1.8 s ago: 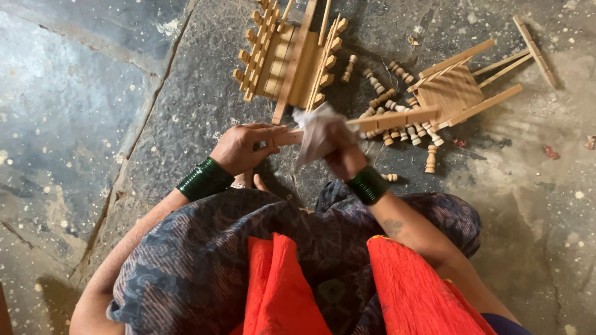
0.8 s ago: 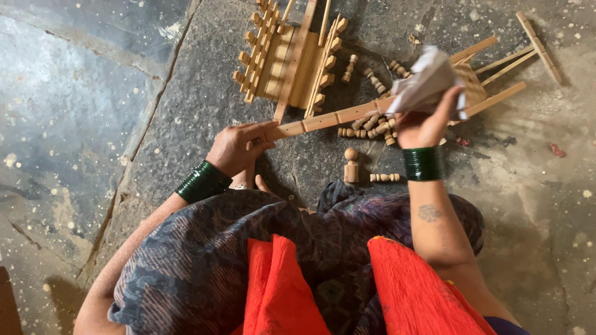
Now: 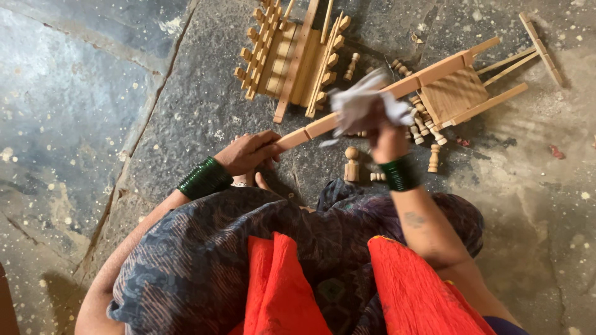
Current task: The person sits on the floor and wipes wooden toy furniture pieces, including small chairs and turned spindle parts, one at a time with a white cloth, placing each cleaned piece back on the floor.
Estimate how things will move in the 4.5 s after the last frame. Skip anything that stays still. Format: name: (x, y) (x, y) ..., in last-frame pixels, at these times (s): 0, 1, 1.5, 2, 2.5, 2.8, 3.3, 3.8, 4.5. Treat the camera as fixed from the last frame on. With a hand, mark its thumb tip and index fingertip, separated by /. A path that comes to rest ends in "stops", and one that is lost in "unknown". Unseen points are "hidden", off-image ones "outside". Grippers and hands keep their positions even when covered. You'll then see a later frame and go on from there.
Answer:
white cloth: (365, 105) (312, 157) (305, 162) (295, 167) (294, 171) (297, 168) (303, 154) (298, 138) (299, 137)
long flat wooden slat: (374, 99) (379, 84) (315, 66) (295, 80) (294, 101) (295, 100) (305, 79) (303, 62) (302, 65)
left hand: (276, 148)/(280, 147) (280, 167)/(286, 149) (277, 155)/(286, 146) (281, 154)/(284, 150) (284, 155)/(284, 156) (280, 156)/(281, 163) (280, 156)/(286, 156) stops
right hand: (378, 106)/(373, 105) (322, 154)/(317, 138) (305, 167)/(300, 148) (284, 160)/(279, 154) (283, 162)/(281, 162) (291, 155)/(289, 164) (297, 135)/(295, 143) (289, 118)/(296, 114) (290, 117)/(306, 110)

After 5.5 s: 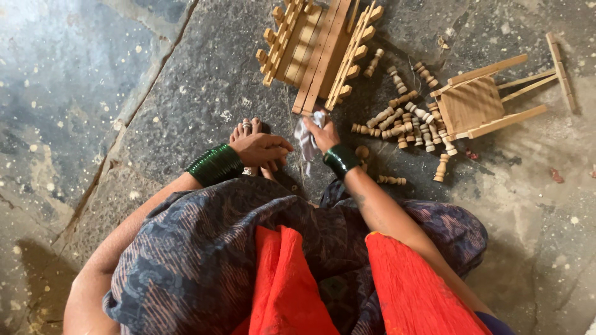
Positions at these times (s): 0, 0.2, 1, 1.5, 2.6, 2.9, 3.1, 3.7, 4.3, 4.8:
white cloth: (307, 135) (327, 149) (366, 117) (345, 130) (334, 117) (295, 135) (295, 144) (344, 127) (369, 89) (371, 102)
long flat wooden slat: (326, 56) (336, 42) stops
turned wooden spindle: (366, 130) (366, 130) (345, 137) (331, 142) (297, 143) hidden hidden hidden (339, 87) (340, 87)
left hand: (284, 151)/(291, 151) (283, 151)/(290, 151) (282, 151)/(289, 148) (295, 144)/(300, 136) (287, 151)/(287, 139) (287, 141)/(292, 140) (285, 137)/(282, 137) (314, 111)/(333, 112) (336, 89)/(338, 83) (334, 85)/(335, 85)
right hand: (301, 116)/(302, 114) (315, 143)/(312, 133) (371, 123)/(372, 106) (350, 108)/(338, 117) (354, 104)/(346, 95) (291, 147)/(293, 127) (287, 149)/(291, 126) (343, 128)/(349, 110) (384, 102)/(365, 98) (379, 100)/(377, 96)

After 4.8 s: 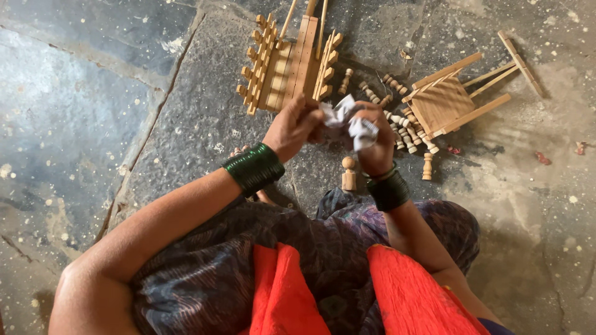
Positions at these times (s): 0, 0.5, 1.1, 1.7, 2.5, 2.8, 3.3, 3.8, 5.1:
white cloth: (350, 123) (360, 114) (331, 148) (351, 143) (349, 169) (355, 147) (377, 103) (328, 144) (381, 108)
round-headed wooden peg figure: (348, 174) (348, 174) (348, 174) (348, 174) (342, 173) (337, 136) (329, 129) (318, 140) (325, 120)
turned wooden spindle: (319, 115) (324, 100) (330, 123) (347, 133) (327, 117) stops
left hand: (317, 113)/(318, 114) (314, 117)/(306, 105) (314, 144)/(311, 121) (309, 186)/(313, 174) (313, 180)/(314, 166) (324, 159)/(310, 125) (320, 150)/(312, 130) (301, 152)/(311, 131) (318, 140)/(318, 125)
right hand: (357, 120)/(355, 118) (398, 101)/(381, 106) (327, 130)/(336, 106) (341, 133)/(348, 120) (338, 161)/(343, 151) (351, 134)/(347, 116) (386, 111)/(398, 86) (335, 126)/(322, 133) (419, 104)/(398, 95)

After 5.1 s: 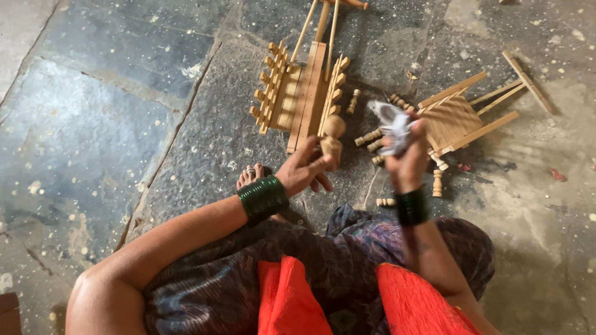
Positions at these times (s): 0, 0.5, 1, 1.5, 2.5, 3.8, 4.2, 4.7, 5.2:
white cloth: (391, 126) (322, 156) (362, 141) (360, 166) (379, 128) (360, 141) (357, 172) (356, 150) (360, 142)
round-headed wooden peg figure: (332, 140) (332, 135) (349, 159) (338, 164) (329, 136) (348, 162) (333, 148) (350, 162) (352, 132)
left hand: (328, 157)/(328, 143) (318, 162)/(323, 142) (330, 183)/(348, 161) (327, 149)/(333, 154) (319, 143)/(318, 147) (341, 166)/(340, 150) (328, 138)/(328, 156) (319, 184)/(325, 146) (320, 182)/(319, 150)
right hand: (429, 121)/(408, 112) (314, 164)/(327, 145) (357, 142)/(344, 147) (356, 160)/(355, 149) (357, 147)/(382, 134) (361, 137)/(344, 146) (346, 161)/(355, 149) (352, 158)/(355, 143) (364, 147)/(362, 132)

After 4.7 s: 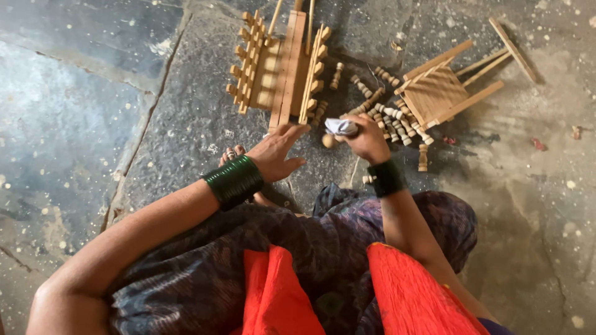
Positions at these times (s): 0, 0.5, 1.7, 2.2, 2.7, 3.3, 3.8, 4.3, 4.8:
white cloth: (341, 127) (344, 118) (378, 98) (335, 123) (328, 111) (312, 155) (364, 105) (313, 148) (312, 144)
round-headed wooden peg figure: (333, 140) (335, 108) (342, 100) stops
turned wooden spindle: hidden hidden (372, 97) (318, 135) (319, 132) (308, 135) (312, 133) (310, 130) (308, 127)
turned wooden spindle: hidden hidden (363, 142) (334, 150) (305, 159) hidden hidden hidden hidden
left hand: (303, 163)/(308, 124) (303, 161)/(302, 128) (306, 158)/(316, 145) (312, 138)/(312, 132) (296, 136)/(304, 125) (292, 125)/(288, 126) (292, 135)/(299, 130) (298, 141)/(312, 131) (305, 125)/(295, 127)
right hand: (337, 135)/(339, 119) (348, 124)/(346, 107) (383, 95)/(368, 99) (328, 131)/(316, 132) (336, 114)/(324, 113) (319, 155)/(313, 140) (363, 107)/(363, 93) (301, 145)/(300, 132) (311, 135)/(316, 128)

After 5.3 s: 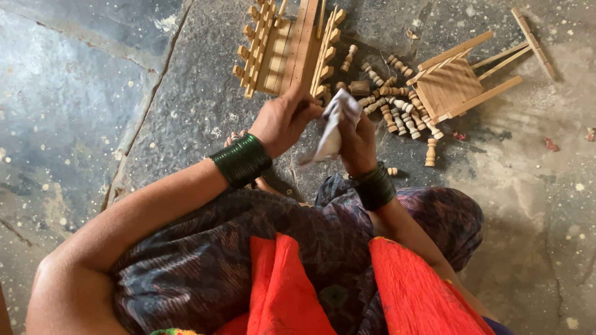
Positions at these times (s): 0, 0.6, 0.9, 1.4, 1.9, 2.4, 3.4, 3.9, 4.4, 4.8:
white cloth: (334, 126) (339, 137) (324, 138) (325, 154) (341, 120) (358, 116) (387, 104) (367, 100) (319, 104) (320, 109)
turned wooden spindle: (375, 106) (375, 106) (375, 106) (375, 106) (375, 106) (369, 105) (357, 104) (321, 111) (309, 119) (307, 119)
left hand: (316, 107)/(309, 104) (309, 117)/(317, 128) (308, 113)/(309, 113) (301, 139)/(289, 127) (297, 150)/(291, 140) (298, 161)/(294, 156) (307, 143)/(308, 117) (310, 129)/(307, 117) (311, 127)/(308, 120) (311, 125)/(307, 112)
right hand: (344, 113)/(335, 105) (337, 110)/(315, 119) (326, 123)/(318, 109) (321, 146)/(320, 144) (345, 113)/(348, 103) (357, 115)/(359, 96) (391, 94)/(382, 87) (367, 96)/(366, 81) (346, 111)/(327, 90) (328, 110)/(319, 97)

